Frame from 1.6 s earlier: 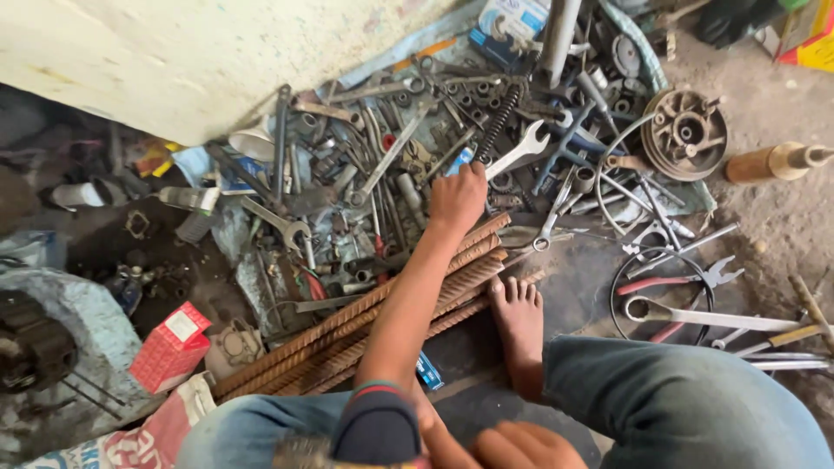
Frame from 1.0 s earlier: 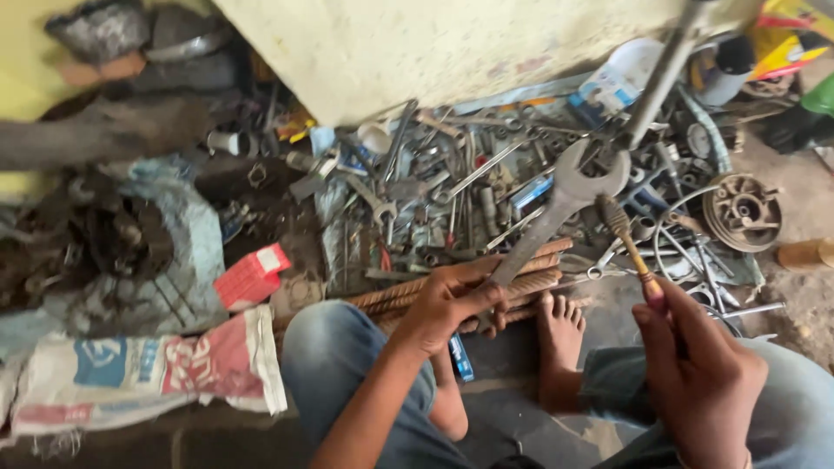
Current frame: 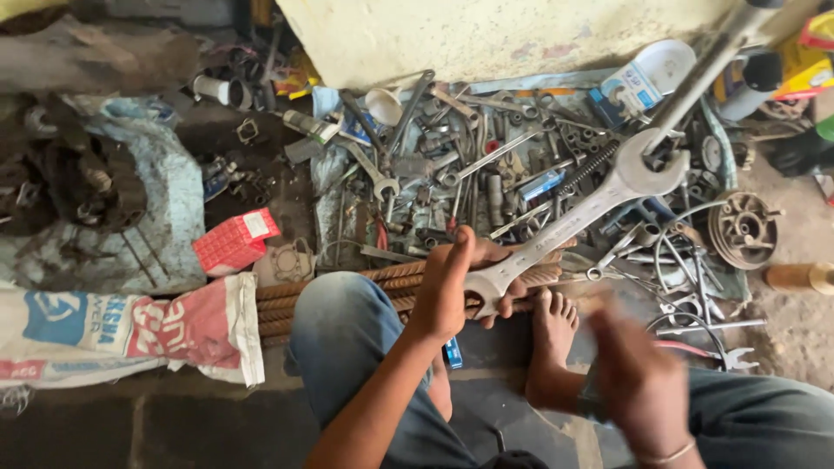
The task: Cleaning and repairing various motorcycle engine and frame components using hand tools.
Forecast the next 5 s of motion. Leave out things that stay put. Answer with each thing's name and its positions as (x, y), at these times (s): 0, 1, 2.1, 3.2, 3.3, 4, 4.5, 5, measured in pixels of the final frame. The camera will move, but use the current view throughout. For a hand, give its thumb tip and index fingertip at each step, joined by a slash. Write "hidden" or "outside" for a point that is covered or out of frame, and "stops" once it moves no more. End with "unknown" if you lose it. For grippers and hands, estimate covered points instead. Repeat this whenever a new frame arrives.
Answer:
large open-end wrench: (573, 224) (584, 226) (606, 252) (539, 177) (542, 176) (584, 245) stops
yellow and pink toothbrush: (586, 297) (647, 275) (691, 266) (674, 269) (675, 270) (694, 267) (613, 309) (644, 271)
left hand: (458, 231)/(521, 254) (463, 236)/(527, 251) (475, 243)/(528, 273) (503, 249)/(504, 232) (499, 249)/(506, 231) (532, 280)/(551, 312) (484, 253)/(536, 312) (464, 248)/(544, 302)
right hand: (590, 326)/(593, 289) (637, 319)/(641, 284) (695, 304)/(723, 271) (674, 316)/(693, 294) (677, 318)/(696, 298) (682, 314)/(703, 295) (633, 335)/(633, 297) (635, 325)/(630, 314)

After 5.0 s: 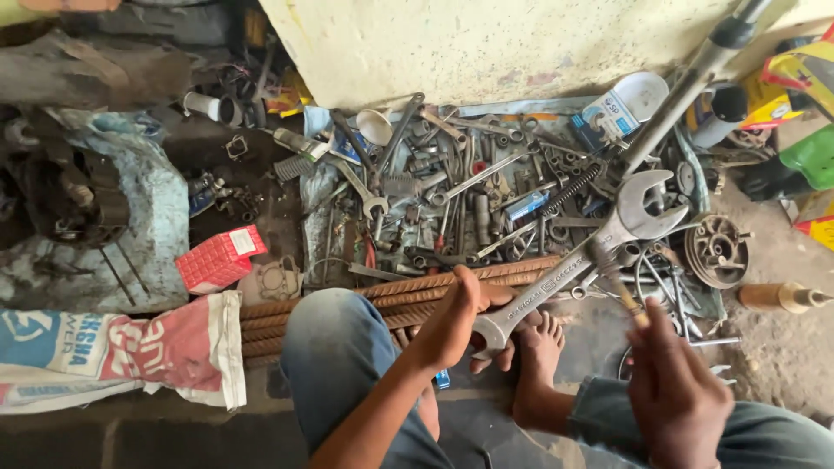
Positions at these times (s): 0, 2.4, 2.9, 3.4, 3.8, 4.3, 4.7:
large open-end wrench: (573, 266) (584, 340) outside stops
yellow and pink toothbrush: (625, 294) hidden hidden hidden (490, 396) (518, 370) (580, 330)
long double-ended ring spanner: (597, 275) (597, 275) (597, 275) (609, 267) (610, 265) (630, 255) (686, 217)
left hand: (455, 269)/(531, 323) (569, 355)/(558, 351) (626, 357)/(617, 353) (591, 297)/(580, 298) (590, 270)/(592, 273) (619, 277)/(618, 273) (610, 230)/(610, 252)
right hand: (618, 347)/(613, 336) (560, 422)/(576, 376) unknown

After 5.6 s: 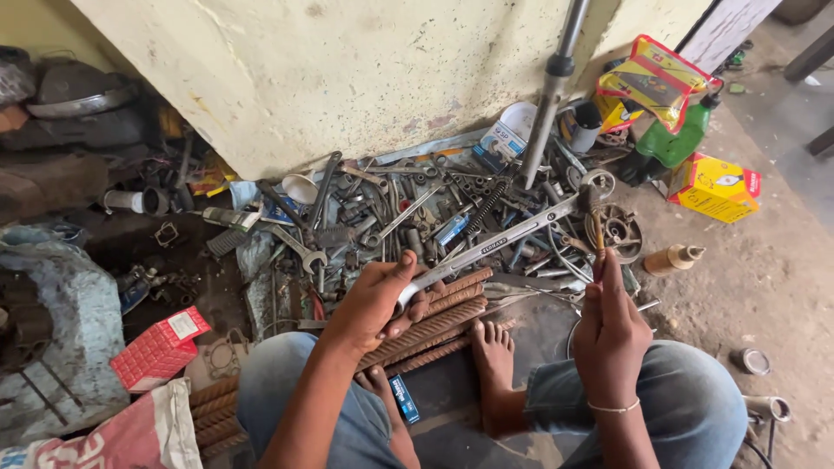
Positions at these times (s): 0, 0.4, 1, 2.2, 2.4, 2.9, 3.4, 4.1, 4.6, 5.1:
yellow and pink toothbrush: (598, 237) (502, 273) (526, 246) (534, 268) (555, 249) (506, 278) (568, 248) (545, 261) (554, 277) (544, 262)
long double-ended ring spanner: (502, 241) (492, 231) (491, 229) (480, 246) (479, 250) (482, 245) (493, 238) (508, 233) (501, 237) (476, 247)
left hand: (407, 254)/(436, 292) (409, 254)/(438, 291) (406, 254)/(437, 288) (403, 250)/(430, 286) (403, 253)/(429, 290) (407, 254)/(431, 287) (415, 257)/(446, 290) (412, 265)/(436, 309) (417, 273)/(425, 289) (393, 274)/(405, 267)
right hand: (594, 284)/(611, 250) (520, 320)/(520, 281) (536, 292)/(539, 252) (539, 297)/(540, 265) (562, 291)/(564, 253) (504, 318)/(525, 284) (567, 295)/(571, 252) (553, 306)/(546, 270) (565, 317)/(570, 288) (549, 319)/(549, 288)

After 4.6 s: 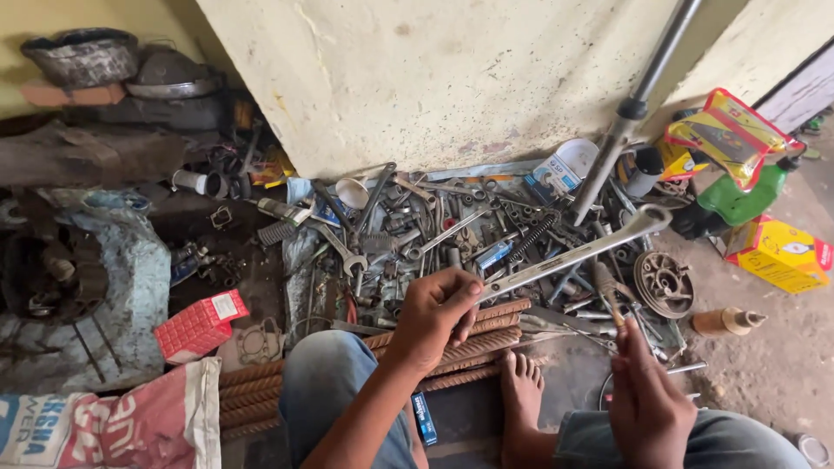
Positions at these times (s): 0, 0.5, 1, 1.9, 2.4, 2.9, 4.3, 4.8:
yellow and pink toothbrush: (615, 310) (601, 294) (528, 362) (486, 318) (535, 321) (542, 313) (542, 329) (542, 329)
long double-ended ring spanner: (560, 262) (538, 266) (550, 277) (526, 292) (515, 299) (531, 297) hidden (404, 178)
left hand: (477, 284)/(482, 300) (457, 280)/(467, 276) (439, 285)/(451, 287) unknown
right hand: (622, 352)/(632, 323) (599, 353)/(603, 321) (570, 409)/(548, 368) (524, 359)/(526, 329) (527, 364)/(538, 326) (550, 370)/(553, 326) (544, 361)/(541, 349) (541, 363)/(538, 346)

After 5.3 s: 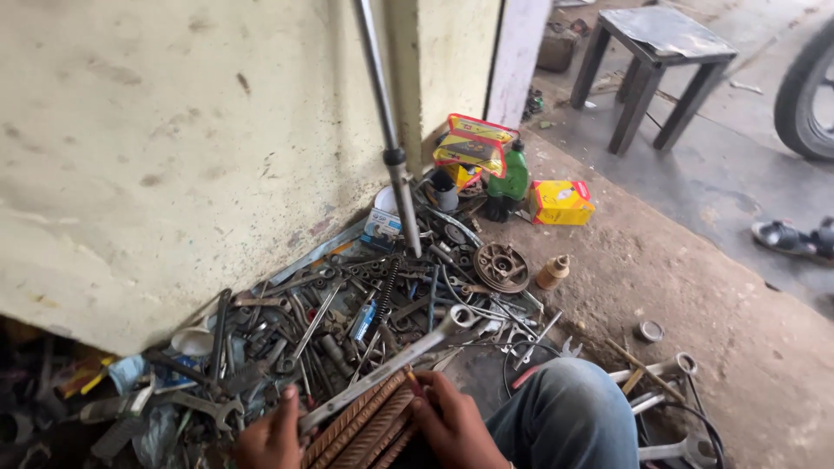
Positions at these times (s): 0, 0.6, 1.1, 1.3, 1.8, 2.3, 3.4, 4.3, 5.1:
yellow and pink toothbrush: (412, 378) (409, 376) (412, 381) (411, 371) (464, 316) (413, 332) (394, 397) (378, 381) (401, 338)
long double-ended ring spanner: (384, 371) (374, 383) (418, 371) (423, 357) (368, 315) (350, 329) (366, 329) (355, 333) (353, 332)
left hand: (287, 393)/(301, 426) (266, 393)/(290, 416) (350, 398)/(356, 443) (351, 397)/(345, 446) (262, 405)/(309, 434) (262, 416)/(320, 430) (274, 397)/(316, 415) (264, 411)/(315, 433) (269, 408)/(316, 432)
right hand: (414, 402)/(412, 382) (418, 403)/(419, 383) (418, 406)/(416, 387) (416, 401)/(415, 380) (457, 372)/(455, 359) (426, 382)/(416, 359) (413, 413)/(402, 383) (415, 401)/(396, 371) (420, 386)/(408, 359)

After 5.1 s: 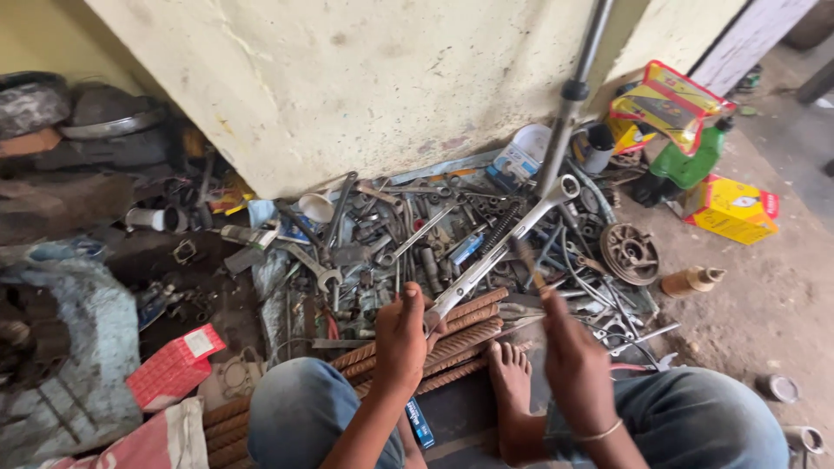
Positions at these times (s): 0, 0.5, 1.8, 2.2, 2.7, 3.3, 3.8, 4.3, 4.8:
yellow and pink toothbrush: (537, 278) (531, 275) (509, 334) (467, 338) (464, 344) (439, 336) (477, 375) hidden hidden
long double-ended ring spanner: (499, 253) (490, 260) (487, 284) (479, 281) (419, 265) (562, 258) (762, 440) (710, 388) (710, 388)
dark blue T-handle socket wrench: (549, 246) (549, 246) (549, 246) (549, 246) (549, 246) (549, 246) (549, 246) (549, 246) (563, 261)
left hand: (406, 289)/(432, 327) (412, 290)/(436, 331) (416, 298)/(443, 336) (411, 302)/(431, 342) (398, 299)/(445, 327) (506, 290)/(495, 328) (656, 426)/(644, 425) (559, 278)/(541, 260) (562, 278)/(557, 281)
right hand: (539, 329)/(537, 300) (533, 334)/(532, 301) (547, 336)/(544, 302) (475, 367)/(477, 342) (481, 369)/(473, 347) (489, 393)/(485, 369) outside/(531, 413) unknown

